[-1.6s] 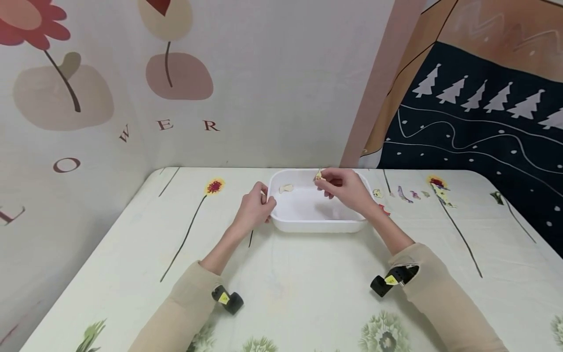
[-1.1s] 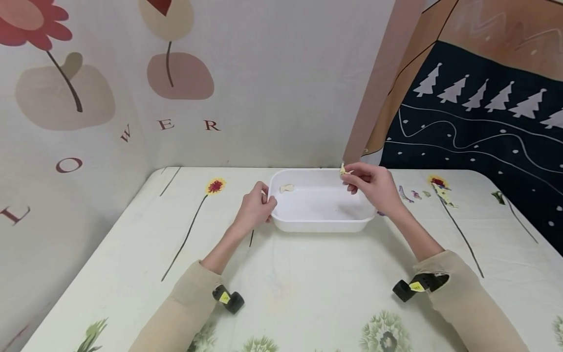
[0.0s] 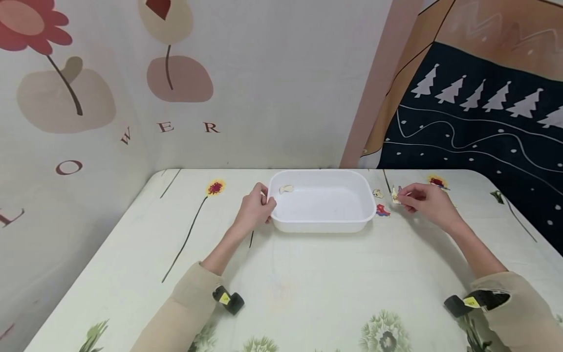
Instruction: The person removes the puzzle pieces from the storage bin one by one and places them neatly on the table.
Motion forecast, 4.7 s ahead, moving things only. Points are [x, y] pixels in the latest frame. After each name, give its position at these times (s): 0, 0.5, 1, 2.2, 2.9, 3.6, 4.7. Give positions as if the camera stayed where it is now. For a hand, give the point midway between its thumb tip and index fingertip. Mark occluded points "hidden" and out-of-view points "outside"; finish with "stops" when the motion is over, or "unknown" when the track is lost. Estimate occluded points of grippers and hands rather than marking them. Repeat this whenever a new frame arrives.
pale yellow puzzle piece: [395, 196] [400, 210] stops
right hand: [392, 198] [398, 211] [398, 211] [379, 185] [333, 181] [300, 182] [282, 190]

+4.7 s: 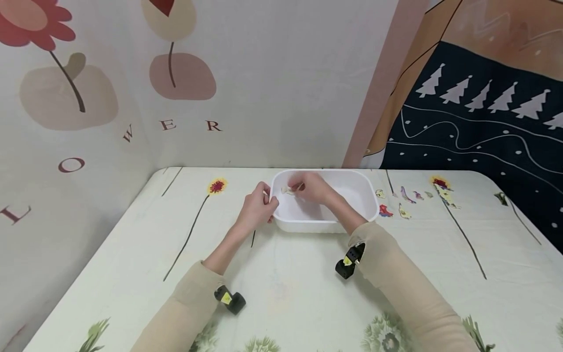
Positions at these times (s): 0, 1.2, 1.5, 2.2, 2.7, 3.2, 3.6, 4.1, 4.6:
green puzzle piece: [290, 189] [291, 189] [290, 190] [301, 183] [323, 180] [356, 179] [387, 186] [411, 197] [419, 208]
right hand: [285, 190] [288, 193] [283, 192] [296, 185] [319, 181] [352, 180] [383, 185] [407, 197] [417, 208]

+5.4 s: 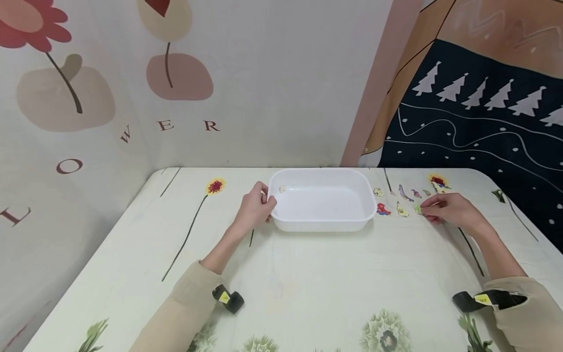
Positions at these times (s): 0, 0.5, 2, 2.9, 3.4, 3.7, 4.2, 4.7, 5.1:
right hand: [416, 210] [415, 204] [340, 185] [290, 184] [278, 187] [276, 193] stops

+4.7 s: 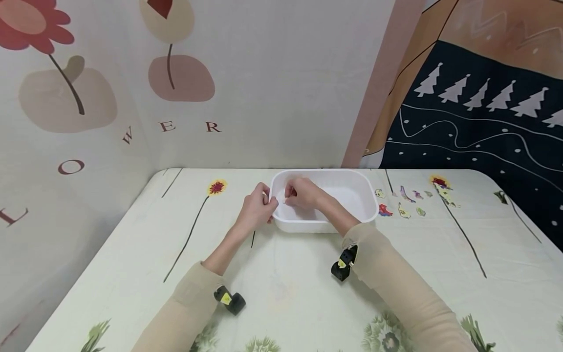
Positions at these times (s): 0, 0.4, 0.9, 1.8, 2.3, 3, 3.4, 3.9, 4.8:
small pinkish puzzle piece: [287, 199] [287, 199] [292, 196] [313, 187] [335, 185] [380, 182] [404, 188] [425, 199] [436, 210]
right hand: [280, 199] [278, 196] [284, 196] [307, 185] [330, 183] [376, 179] [401, 185] [422, 199] [434, 211]

